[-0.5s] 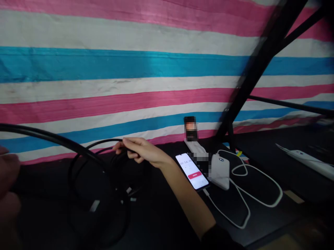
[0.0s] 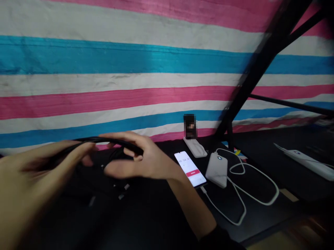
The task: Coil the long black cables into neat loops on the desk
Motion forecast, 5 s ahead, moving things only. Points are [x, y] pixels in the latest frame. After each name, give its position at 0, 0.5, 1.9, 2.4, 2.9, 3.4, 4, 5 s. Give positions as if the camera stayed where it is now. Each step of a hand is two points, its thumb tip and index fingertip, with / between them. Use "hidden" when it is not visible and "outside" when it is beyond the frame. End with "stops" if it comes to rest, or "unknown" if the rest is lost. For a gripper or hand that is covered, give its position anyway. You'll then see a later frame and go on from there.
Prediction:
black cable with silver plugs: [94, 160] [115, 146] [99, 118] [102, 141] [115, 149] [122, 143] [122, 134] [120, 138]
right hand: [109, 159]/[100, 133] [130, 137]/[120, 128] [126, 124]/[128, 138] [119, 136]/[121, 124] [118, 140]/[114, 139] [130, 129]/[126, 126] [133, 125]/[130, 118] [138, 130]/[130, 135]

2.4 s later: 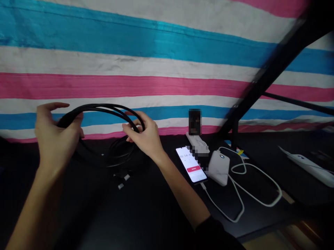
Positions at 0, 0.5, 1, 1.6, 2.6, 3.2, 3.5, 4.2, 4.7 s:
black cable with silver plugs: [103, 128] [117, 139] [124, 132] [125, 124] [123, 127] [131, 135] [122, 140] [108, 130] [123, 139]
left hand: [84, 117]/[66, 102] [111, 128]/[107, 118] [117, 127]/[112, 117] [111, 125]/[112, 119] [116, 130]/[109, 139] [126, 138]/[120, 146] [121, 135]/[117, 142] [86, 118]/[63, 139] [115, 129]/[100, 143]
right hand: [123, 125]/[125, 112] [121, 129]/[116, 128] [135, 119]/[130, 115] [138, 114]/[135, 106] [143, 120]/[134, 125] [144, 126]/[140, 122] [131, 135]/[120, 132] [132, 118]/[130, 125] [132, 124]/[128, 130]

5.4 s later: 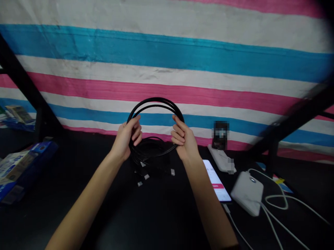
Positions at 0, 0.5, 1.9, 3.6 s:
black cable with silver plugs: [151, 156] [151, 156] [151, 160] [117, 152]
black cable with silver plugs: [156, 128] [151, 150] [151, 154] [116, 147]
left hand: [142, 117]/[134, 128] [138, 143]/[135, 135] [156, 150]/[152, 143] [136, 158]/[132, 155]
right hand: [174, 117]/[170, 117] [162, 144]/[159, 139] [167, 154]/[169, 156] [151, 160]/[151, 153]

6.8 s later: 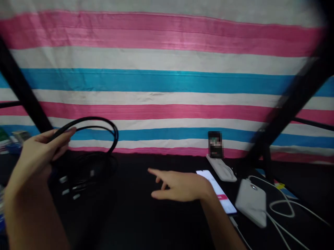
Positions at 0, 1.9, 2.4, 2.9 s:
black cable with silver plugs: [85, 142] [149, 123] [142, 134] [131, 145]
left hand: [76, 130]/[71, 136] [44, 126]/[42, 130] [64, 117]/[66, 120] [115, 125]/[115, 128]
right hand: [151, 196]/[149, 167] [212, 119]/[210, 122] [205, 119]/[203, 121] [152, 142]/[153, 147]

